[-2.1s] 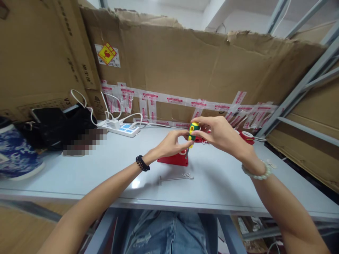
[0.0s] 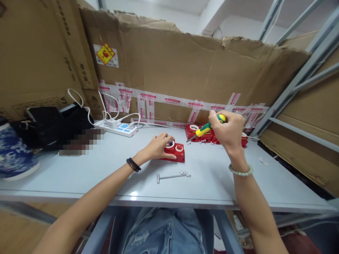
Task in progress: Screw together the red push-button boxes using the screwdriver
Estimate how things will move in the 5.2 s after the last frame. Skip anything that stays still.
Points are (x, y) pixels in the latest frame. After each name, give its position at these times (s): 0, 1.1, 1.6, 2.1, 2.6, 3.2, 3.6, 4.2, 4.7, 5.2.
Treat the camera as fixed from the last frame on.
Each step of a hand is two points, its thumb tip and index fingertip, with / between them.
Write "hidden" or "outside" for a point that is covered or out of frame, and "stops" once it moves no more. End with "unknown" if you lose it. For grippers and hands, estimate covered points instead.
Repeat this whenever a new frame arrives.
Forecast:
green and yellow screwdriver: (204, 129) (207, 141) (208, 155) (203, 160) stops
small metal hammer with string: (170, 177) (173, 170) (172, 166) (171, 166) (171, 166) (171, 168) stops
left hand: (176, 157)/(174, 142) (186, 161)/(184, 159) (183, 152)/(182, 148) (183, 152)/(184, 148) (183, 150)/(184, 148) (182, 149)/(185, 147) (182, 147)/(182, 147) (182, 147)/(183, 145) (181, 149)/(182, 145) (168, 155)/(174, 140)
right hand: (211, 113)/(212, 125) (210, 125)/(212, 135) (192, 137)/(196, 141) (183, 153)/(184, 155) (187, 151)/(186, 152) (182, 152)/(182, 152) (183, 149)/(183, 152) (183, 148)/(184, 150) stops

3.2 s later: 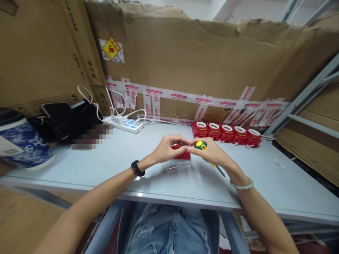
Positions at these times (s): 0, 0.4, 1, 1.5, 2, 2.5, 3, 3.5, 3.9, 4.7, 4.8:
red push-button box: (179, 152) (179, 152) (179, 152) (179, 152) (174, 147) (173, 150) (171, 150) (177, 135) (177, 133) (177, 130) (177, 130)
green and yellow screwdriver: (210, 159) (210, 160) (210, 159) (210, 159) (210, 158) (208, 157) (206, 156) (198, 153) (198, 153) (202, 157) (202, 156)
left hand: (189, 147)/(192, 145) (188, 145)/(189, 145) (188, 145)/(189, 143) (188, 148)/(189, 143) (173, 153)/(180, 137) (180, 148)/(179, 139) (175, 152)/(178, 140) (176, 129)/(172, 126) (176, 130)/(171, 124) stops
right hand: (189, 150)/(188, 150) (189, 148)/(190, 150) (190, 146)/(190, 148) (189, 145)/(190, 147) (191, 145)/(190, 148) (191, 147)/(189, 150) (190, 151)/(188, 154) (183, 149)/(182, 152) (183, 148)/(183, 152) (184, 146)/(184, 150) (184, 145)/(185, 149)

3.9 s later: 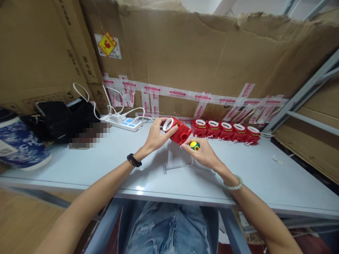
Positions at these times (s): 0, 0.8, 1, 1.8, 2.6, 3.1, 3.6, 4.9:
red push-button box: (177, 131) (177, 127) (177, 127) (176, 132) (175, 136) (175, 136) (175, 136) (165, 125)
green and yellow screwdriver: (198, 150) (202, 154) (202, 154) (203, 145) (221, 133) (213, 134) (212, 135) (198, 135)
left hand: (176, 127)/(170, 121) (178, 129)/(171, 119) (177, 128)/(170, 119) (174, 125)/(168, 126) (172, 127)/(171, 131) (173, 128)/(171, 132) (174, 127)/(171, 133) (167, 122)/(160, 119)
right hand: (182, 146)/(183, 150) (183, 144)/(184, 148) (184, 143)/(184, 147) (188, 138)/(190, 138) (229, 132)/(236, 121) (220, 133)/(230, 124) (217, 135)/(228, 125) (203, 130)/(215, 143)

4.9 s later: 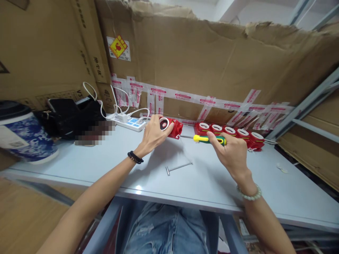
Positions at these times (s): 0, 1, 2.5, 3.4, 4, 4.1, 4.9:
red push-button box: (170, 127) (167, 123) (165, 120) (167, 120) (165, 115) (165, 116) (163, 114)
green and yellow screwdriver: (203, 139) (199, 137) (198, 139) (199, 139) (196, 141) (195, 140) (190, 141)
small metal hammer with string: (179, 167) (177, 166) (173, 164) (173, 164) (169, 161) stops
left hand: (172, 124)/(165, 121) (170, 121)/(161, 114) (168, 119)/(160, 110) (169, 120)/(161, 110) (169, 120)/(160, 107) stops
right hand: (209, 134)/(219, 147) (208, 135)/(214, 144) (201, 145)/(204, 140) (203, 139)/(206, 148) (201, 137)/(202, 150) (199, 140)/(202, 148) (195, 140)/(195, 152)

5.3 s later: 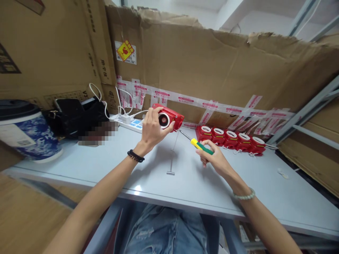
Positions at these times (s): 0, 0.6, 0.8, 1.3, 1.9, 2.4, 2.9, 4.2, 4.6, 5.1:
red push-button box: (168, 119) (171, 122) (170, 121) (177, 134) (190, 162) (190, 162) (188, 155) (178, 137) (171, 131) (172, 131)
green and yellow screwdriver: (197, 144) (197, 149) (197, 150) (211, 147) (219, 139) (220, 143) (231, 149) (211, 157) (200, 146) (203, 146)
small metal hammer with string: (172, 164) (173, 163) (173, 163) (171, 163) (174, 172) (170, 166) stops
left hand: (172, 121)/(163, 109) (173, 122)/(165, 112) (170, 119)/(162, 112) (180, 133)/(178, 120) (195, 167)/(198, 147) (188, 152)/(191, 143) (191, 153)/(187, 144) (179, 131)/(172, 131) (173, 127)/(165, 126) (174, 126)/(165, 124)
right hand: (196, 150)/(202, 147) (198, 147)/(198, 157) (198, 147)/(197, 158) (211, 149)/(215, 151) (220, 138)/(222, 138) (220, 138)/(223, 141) (239, 137)/(239, 143) (212, 156)/(218, 154) (206, 147)/(208, 149) (207, 149)/(208, 145)

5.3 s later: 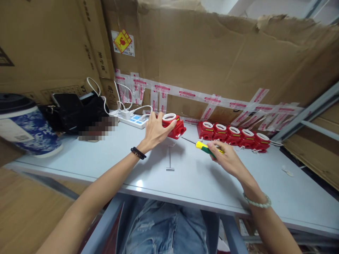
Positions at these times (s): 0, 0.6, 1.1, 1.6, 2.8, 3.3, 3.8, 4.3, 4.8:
red push-button box: (173, 126) (175, 127) (175, 128) (172, 125) (184, 143) stops
green and yellow screwdriver: (203, 147) (204, 147) (206, 148) (202, 162) (208, 167) (214, 172) (233, 161) (223, 142) (217, 141)
small metal hammer with string: (170, 161) (170, 161) (170, 161) (170, 161) (171, 165) (185, 176) (189, 181) (193, 191) (192, 186)
left hand: (174, 121)/(166, 119) (176, 123)/(167, 120) (177, 124)/(168, 120) (174, 121)/(164, 117) (170, 159)/(180, 161) (185, 181)/(186, 175) (198, 188)/(196, 187) (196, 174)/(196, 165) (183, 185)/(185, 187)
right hand: (208, 144)/(208, 150) (205, 149)/(206, 153) (206, 155)/(208, 148) (205, 165)/(205, 167) (213, 171)/(209, 168) (219, 176)/(216, 172) (235, 166)/(230, 161) (225, 145)/(226, 143) (219, 144)/(221, 142)

